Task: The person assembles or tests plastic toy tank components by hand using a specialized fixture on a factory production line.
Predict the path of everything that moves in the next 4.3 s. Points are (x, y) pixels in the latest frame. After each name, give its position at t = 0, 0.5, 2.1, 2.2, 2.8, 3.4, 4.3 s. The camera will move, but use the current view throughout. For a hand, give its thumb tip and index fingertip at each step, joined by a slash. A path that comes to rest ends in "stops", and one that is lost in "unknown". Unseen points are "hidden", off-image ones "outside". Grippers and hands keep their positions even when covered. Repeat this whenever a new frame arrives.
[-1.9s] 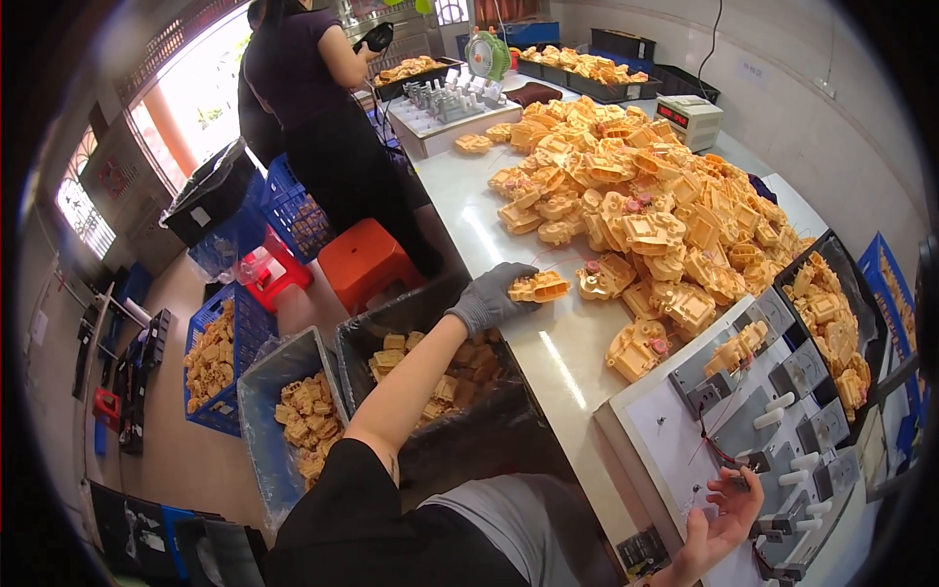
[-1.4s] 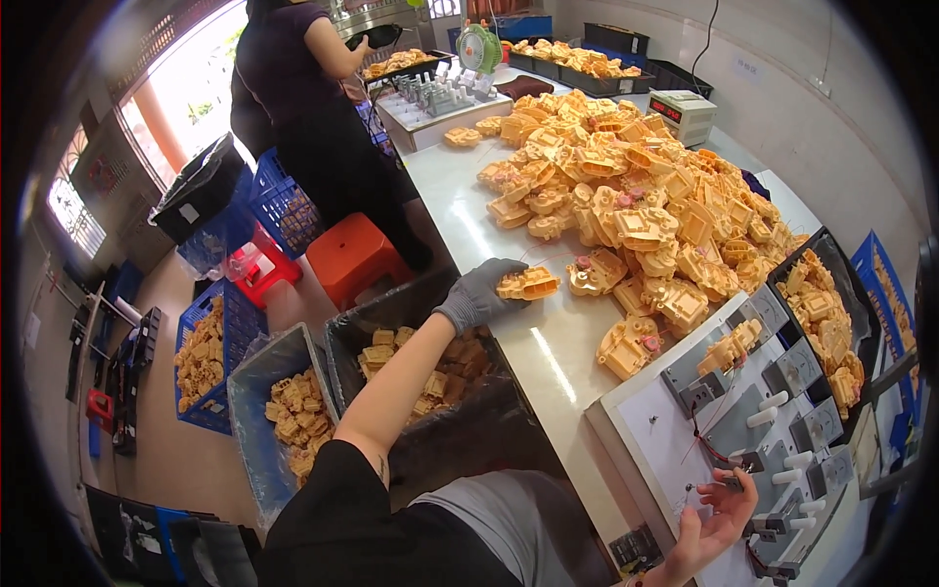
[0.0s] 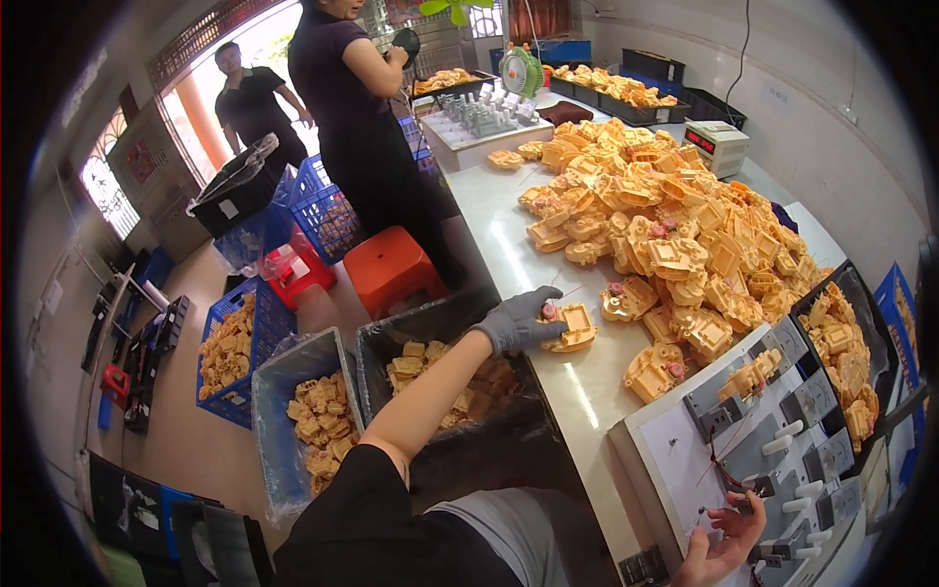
orange plastic toy gearbox: (568, 329) (565, 328) (777, 399) (793, 402) (780, 436) (782, 443) (782, 443)
orange plastic toy gearbox: (656, 371) (656, 371) (656, 371) (656, 371) (656, 371) (656, 371) (609, 328)
left hand: (565, 327)/(554, 300) (565, 337)/(545, 313) (794, 374)/(806, 338) (804, 386)/(816, 350) (789, 470)/(799, 435) (626, 390)/(661, 364) (578, 308)/(609, 317)
right hand: (704, 530)/(753, 491) (706, 529)/(753, 491) (694, 525)/(740, 487) (694, 524)/(740, 486) (694, 525)/(739, 488) (748, 569)/(792, 556) (733, 582)/(765, 571)

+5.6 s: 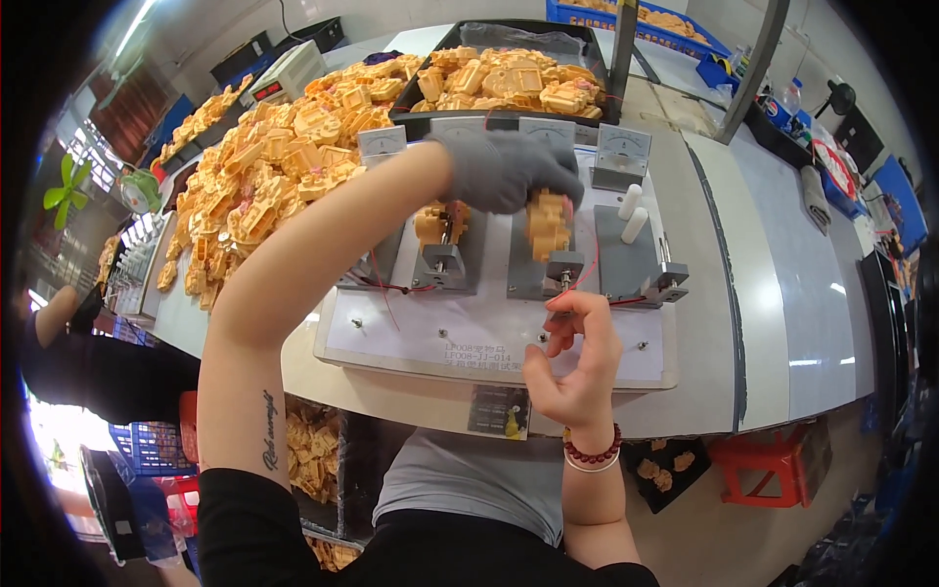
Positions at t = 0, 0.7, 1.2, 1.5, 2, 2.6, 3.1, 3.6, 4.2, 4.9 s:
orange plastic toy gearbox: hidden (271, 267) (264, 309) (274, 310) (634, 168) (643, 238) (635, 220) stops
left hand: (543, 202)/(567, 203) (275, 277)/(262, 253) (272, 324)/(256, 311) (281, 331)/(253, 306) (622, 149)/(663, 133) (636, 249)/(679, 228) (442, 344)/(462, 311) (375, 318)/(358, 329) (437, 331)/(422, 334) (455, 341)/(437, 329)
right hand: (533, 349)/(552, 305) (664, 313)/(702, 276) (687, 334)/(705, 308) (690, 336)/(708, 315) (641, 326)/(666, 303) (640, 334)/(662, 311) (656, 337)/(663, 332) (650, 344)/(656, 353) (547, 339)/(555, 337) (546, 345)/(555, 348)

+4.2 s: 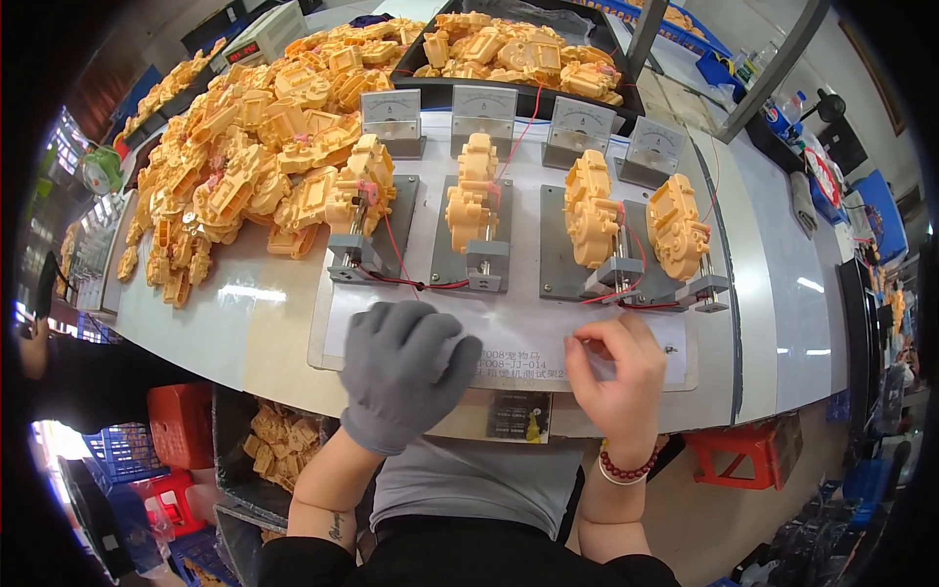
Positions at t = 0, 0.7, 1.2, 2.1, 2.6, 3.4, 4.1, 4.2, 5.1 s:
left hand: (458, 335)/(444, 340) (477, 345)/(459, 332) (490, 287)/(439, 200) (273, 233)/(311, 207) (299, 327)/(298, 313) (313, 325)/(310, 312) (334, 315)/(327, 293) stops

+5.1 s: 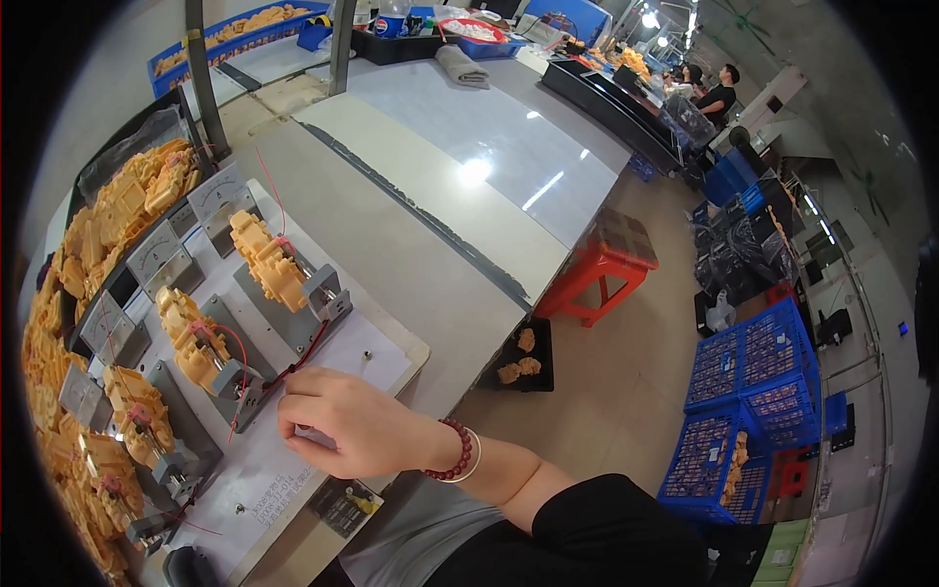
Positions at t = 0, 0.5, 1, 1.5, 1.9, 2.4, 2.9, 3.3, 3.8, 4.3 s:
left hand: (199, 556)/(183, 549) (194, 552)/(179, 549) (231, 511)/(219, 511) (218, 561)/(206, 557) (209, 544)/(204, 546) (211, 543)/(211, 551) (194, 550)/(198, 557) stops
right hand: (297, 441)/(302, 435) (297, 446)/(302, 437) (336, 399)/(344, 379) (361, 349)/(372, 327) (394, 311)/(406, 314) (385, 321)/(391, 316) (364, 335)/(369, 336) stops

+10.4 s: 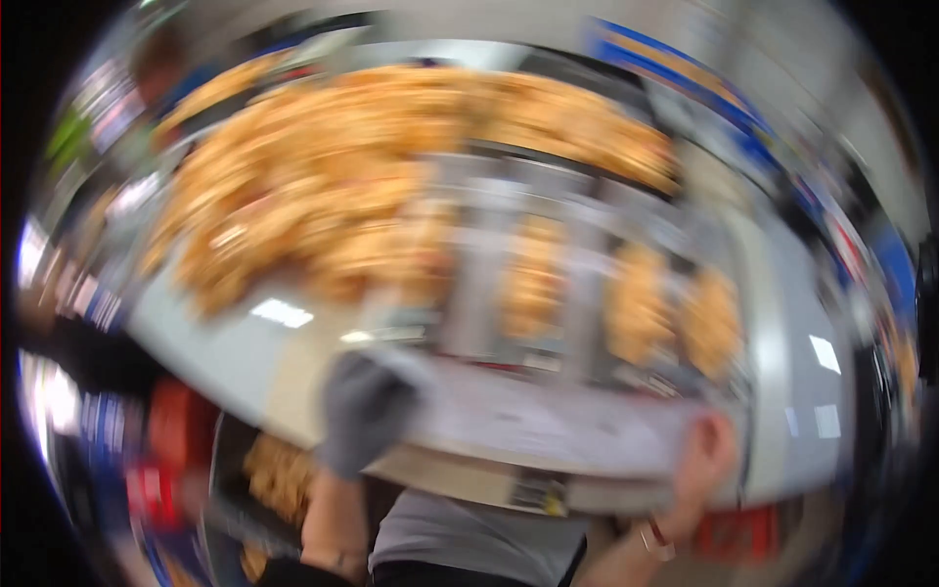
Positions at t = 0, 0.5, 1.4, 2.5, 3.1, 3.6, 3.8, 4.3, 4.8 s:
left hand: (403, 389)/(395, 390) (443, 401)/(421, 402) (533, 420)/(517, 403) (532, 423)/(514, 405) (520, 420)/(510, 408) (517, 423)/(506, 411) (516, 421)/(506, 408) (524, 424)/(508, 410) (522, 435)/(508, 420)
right hand: (693, 422)/(697, 414) (703, 415)/(704, 413) (624, 417)/(630, 413) (618, 418)/(626, 412) stops

